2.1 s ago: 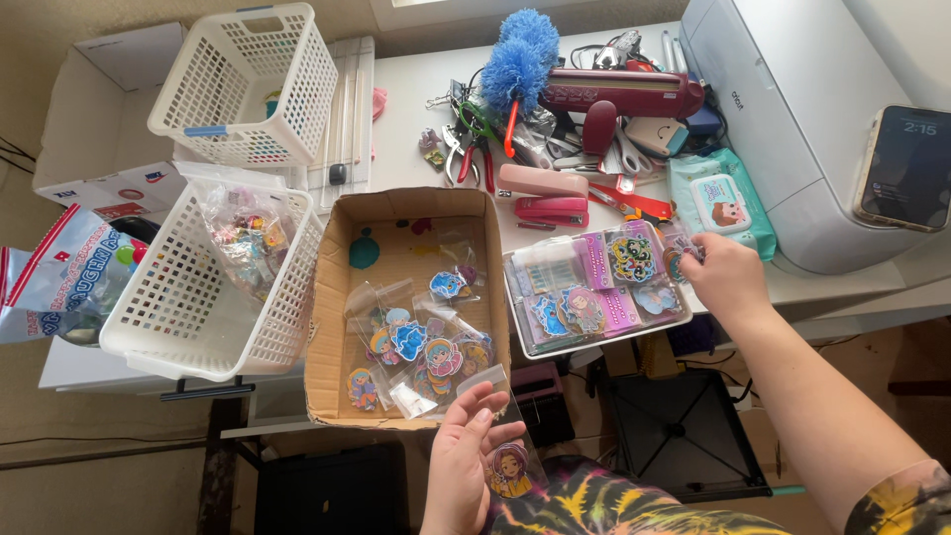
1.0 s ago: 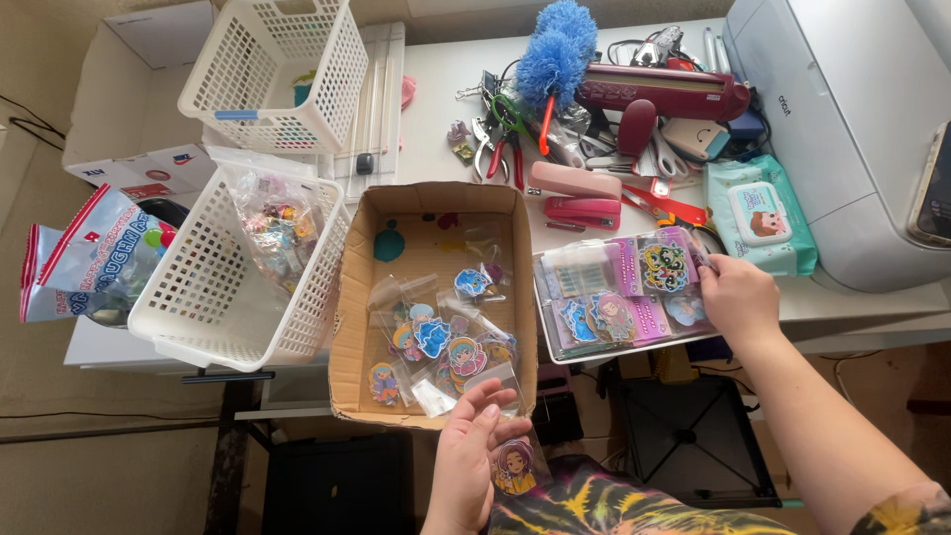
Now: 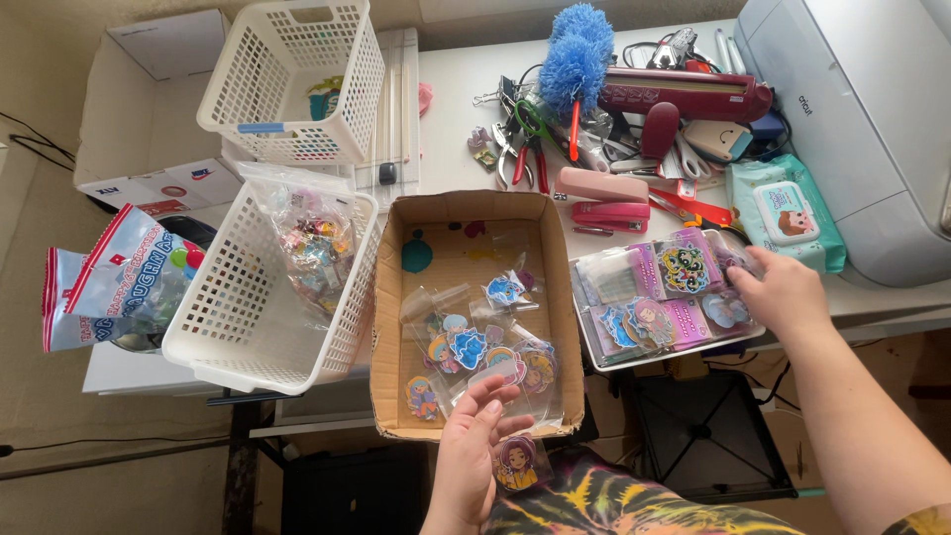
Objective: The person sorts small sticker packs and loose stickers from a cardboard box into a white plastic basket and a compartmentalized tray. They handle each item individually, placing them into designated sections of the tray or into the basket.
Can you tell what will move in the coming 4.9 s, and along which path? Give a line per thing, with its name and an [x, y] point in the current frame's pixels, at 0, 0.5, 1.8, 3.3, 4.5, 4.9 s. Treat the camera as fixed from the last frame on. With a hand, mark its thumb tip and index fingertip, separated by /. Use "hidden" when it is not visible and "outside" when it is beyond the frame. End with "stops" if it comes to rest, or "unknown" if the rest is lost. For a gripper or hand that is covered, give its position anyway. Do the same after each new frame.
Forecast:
purple-haired girl sticker pack: [514, 458] [508, 456] [526, 441] [530, 440] [544, 456] [488, 426]
left hand: [493, 404]/[506, 381] [488, 400]/[501, 378] [511, 387]/[522, 368] [497, 401]/[518, 381] [511, 412]/[526, 392] [455, 390]/[451, 371]
right hand: [733, 268]/[749, 250] [752, 248]/[759, 246] [726, 254]/[740, 253] [615, 339]/[638, 291] [671, 281]/[672, 260] [543, 376]/[538, 357]

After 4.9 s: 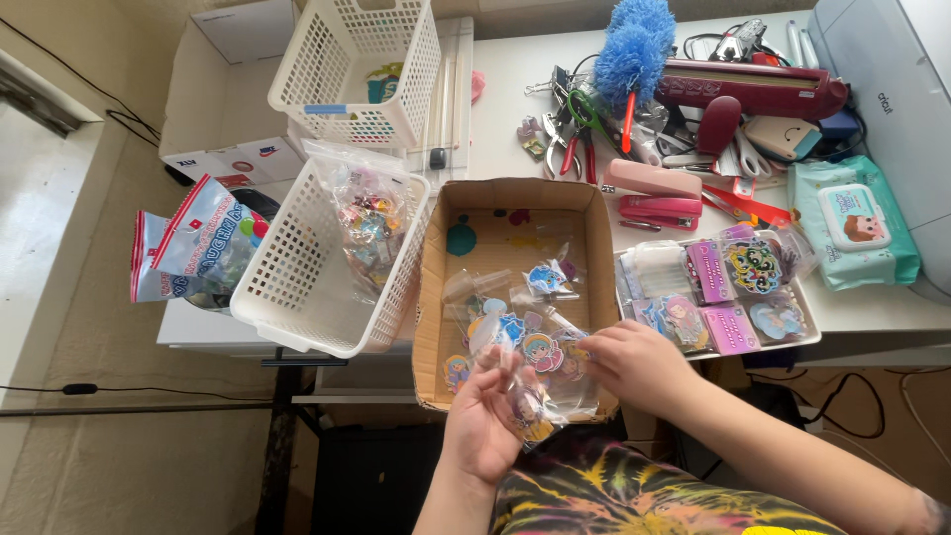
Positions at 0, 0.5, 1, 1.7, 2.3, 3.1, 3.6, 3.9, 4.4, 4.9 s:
purple-haired girl sticker pack: [528, 407] [482, 409] [477, 386] [501, 370] [538, 381] [559, 371] [473, 386] [447, 401] [449, 393] [477, 371]
round pastel character sticker pack: hidden [539, 366] [576, 287] [589, 328] [573, 363] [566, 379] [483, 392] [456, 410] [457, 401] [484, 379]
clear pack with yellow-backed stickers: hidden hidden hidden hidden hidden hidden [524, 388] [519, 388] [531, 363] [583, 292]
left hand: [498, 370]/[494, 352] [445, 380]/[460, 352] [444, 353]/[460, 337] [492, 341]/[510, 300] [515, 323]/[550, 314] [561, 352]/[548, 310] [472, 362]/[479, 328] [435, 384]/[452, 349] [437, 373]/[450, 346] [469, 348]/[476, 327]
right hand: [584, 365]/[580, 347] [541, 344]/[525, 289] [571, 306]/[576, 246] [591, 336]/[585, 288] [575, 371]/[583, 303] [593, 358]/[560, 360] [537, 366]/[526, 340] [522, 406]/[505, 366] [544, 350]/[534, 339] [585, 313]/[582, 298]

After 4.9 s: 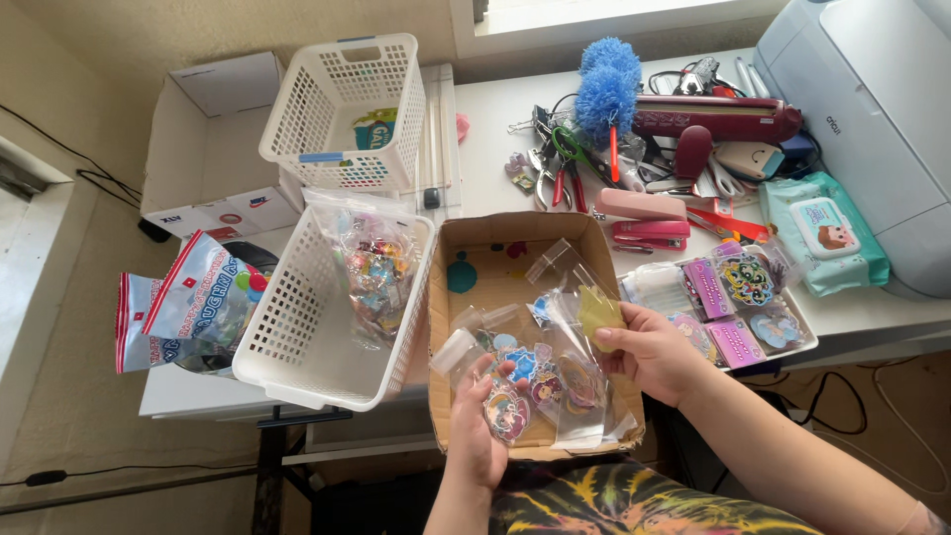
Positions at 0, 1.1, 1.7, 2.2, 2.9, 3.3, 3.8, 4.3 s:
round pastel character sticker pack: [505, 412] [524, 399] [542, 404] [534, 400] [546, 407] hidden hidden hidden
clear pack with yellow-backed stickers: [594, 314] [558, 392] [576, 389] [600, 376] [605, 383] [603, 388] [607, 452] [660, 455]
left hand: [487, 380]/[490, 358] [549, 383]/[546, 368] [558, 396]/[561, 363] [551, 395]/[546, 363] [565, 403]/[554, 368] [548, 400]/[558, 370] [613, 429]/[622, 390] [665, 449]/[692, 428]
right hand: [598, 334]/[592, 320] [565, 414]/[564, 395] [582, 401]/[579, 357] [616, 376]/[610, 366] [605, 382]/[595, 353] [610, 378]/[604, 376] [619, 398]/[617, 345] [666, 363]/[649, 350]

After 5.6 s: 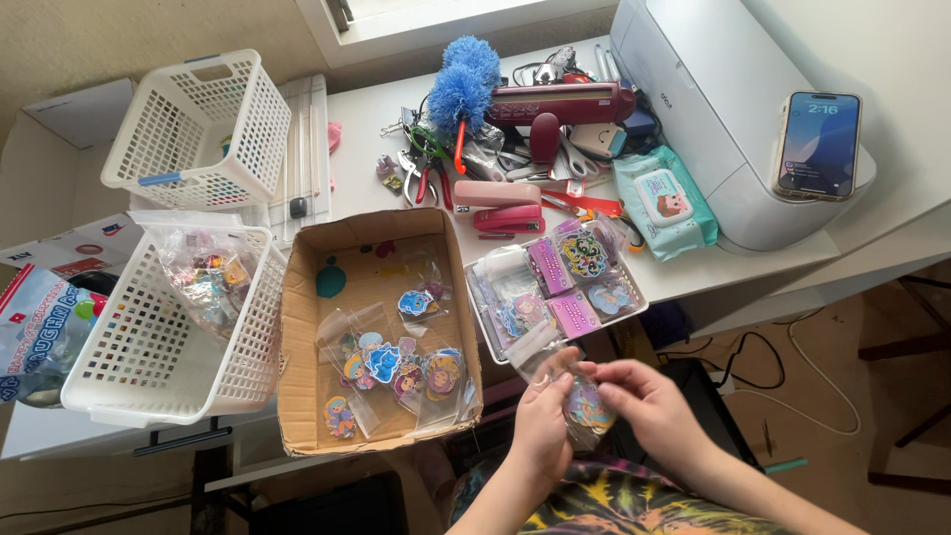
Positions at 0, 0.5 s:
clear pack with yellow-backed stickers: [582, 401] [591, 372]
left hand: [570, 376]/[574, 353] [574, 346]/[563, 319]

